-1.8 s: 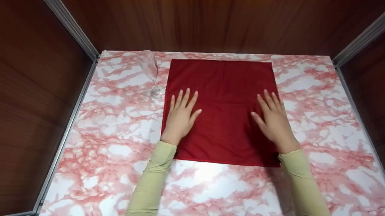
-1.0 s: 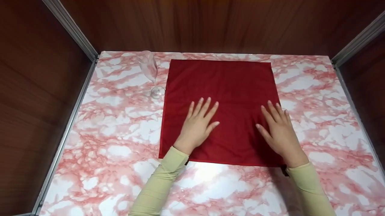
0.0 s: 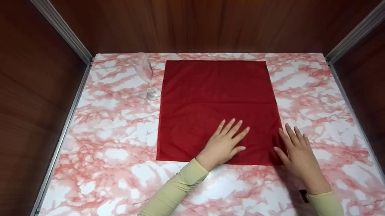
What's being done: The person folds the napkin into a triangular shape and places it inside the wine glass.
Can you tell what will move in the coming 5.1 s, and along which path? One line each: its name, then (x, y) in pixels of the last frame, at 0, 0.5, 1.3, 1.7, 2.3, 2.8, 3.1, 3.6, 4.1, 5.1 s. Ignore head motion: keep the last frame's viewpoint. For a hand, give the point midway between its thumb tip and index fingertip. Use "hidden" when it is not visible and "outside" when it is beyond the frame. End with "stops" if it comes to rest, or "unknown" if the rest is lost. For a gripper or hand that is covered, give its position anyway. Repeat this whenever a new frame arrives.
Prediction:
right hand: (279, 136) (281, 145) (279, 154) (279, 154) (278, 156) (278, 159) (277, 161) (278, 160) (279, 158) (278, 156)

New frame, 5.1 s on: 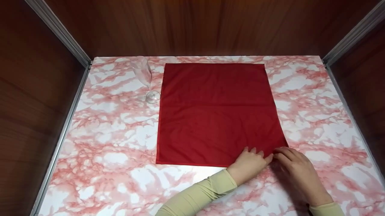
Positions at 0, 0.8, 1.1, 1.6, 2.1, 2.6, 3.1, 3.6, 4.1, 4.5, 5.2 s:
left hand: (270, 156) (272, 156) (273, 155) (271, 151) (269, 149) (267, 143) (261, 132) (254, 126) (242, 118) (228, 110) (220, 110)
right hand: (278, 159) (279, 157) (280, 156) (281, 149) (285, 138) (281, 127) (272, 122) (270, 118) (270, 111) (265, 104) (267, 109)

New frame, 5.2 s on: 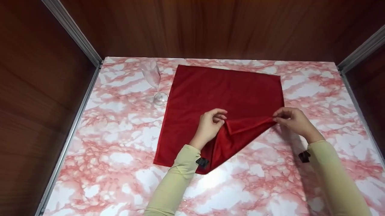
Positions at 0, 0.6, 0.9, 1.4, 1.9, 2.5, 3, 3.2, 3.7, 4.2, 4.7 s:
red cloth napkin: (221, 114) (221, 117) (220, 116) (217, 115) (214, 112) (213, 110) (212, 109) (215, 111) (220, 117) (222, 118) (221, 120)
left hand: (228, 115) (222, 117) (220, 115) (212, 109) (204, 100) (194, 91) (194, 97) (195, 99) (204, 101) (207, 102) (203, 109)
right hand: (276, 116) (269, 124) (257, 118) (245, 104) (237, 93) (226, 88) (228, 88) (230, 90) (241, 100) (244, 104) (239, 103)

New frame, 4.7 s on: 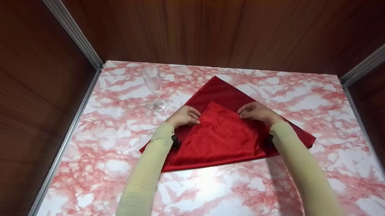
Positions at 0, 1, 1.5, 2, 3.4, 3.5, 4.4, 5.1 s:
red cloth napkin: (222, 130) (221, 123) (221, 116) stops
left hand: (204, 118) (204, 97) (204, 85) (204, 88) (202, 83) (202, 84) (191, 96) (191, 95)
right hand: (241, 113) (241, 97) (241, 83) (232, 81) (232, 80) (234, 81) (253, 95) (257, 96)

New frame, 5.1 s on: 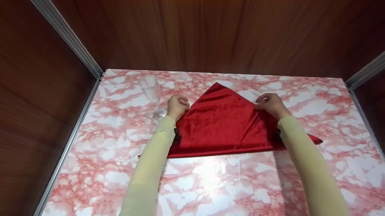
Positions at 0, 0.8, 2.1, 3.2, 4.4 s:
left hand: (192, 103) (188, 109) (189, 107) (185, 114) (213, 155)
right hand: (260, 102) (267, 108) (269, 105) (232, 137) (215, 163)

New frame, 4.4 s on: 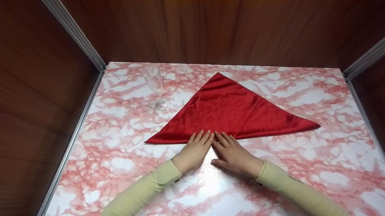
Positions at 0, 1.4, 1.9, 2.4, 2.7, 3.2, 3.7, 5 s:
left hand: (213, 142) (205, 144) (218, 146) (223, 148) (220, 147) (211, 147) (193, 145) (174, 144)
right hand: (214, 149) (221, 149) (223, 149) unknown

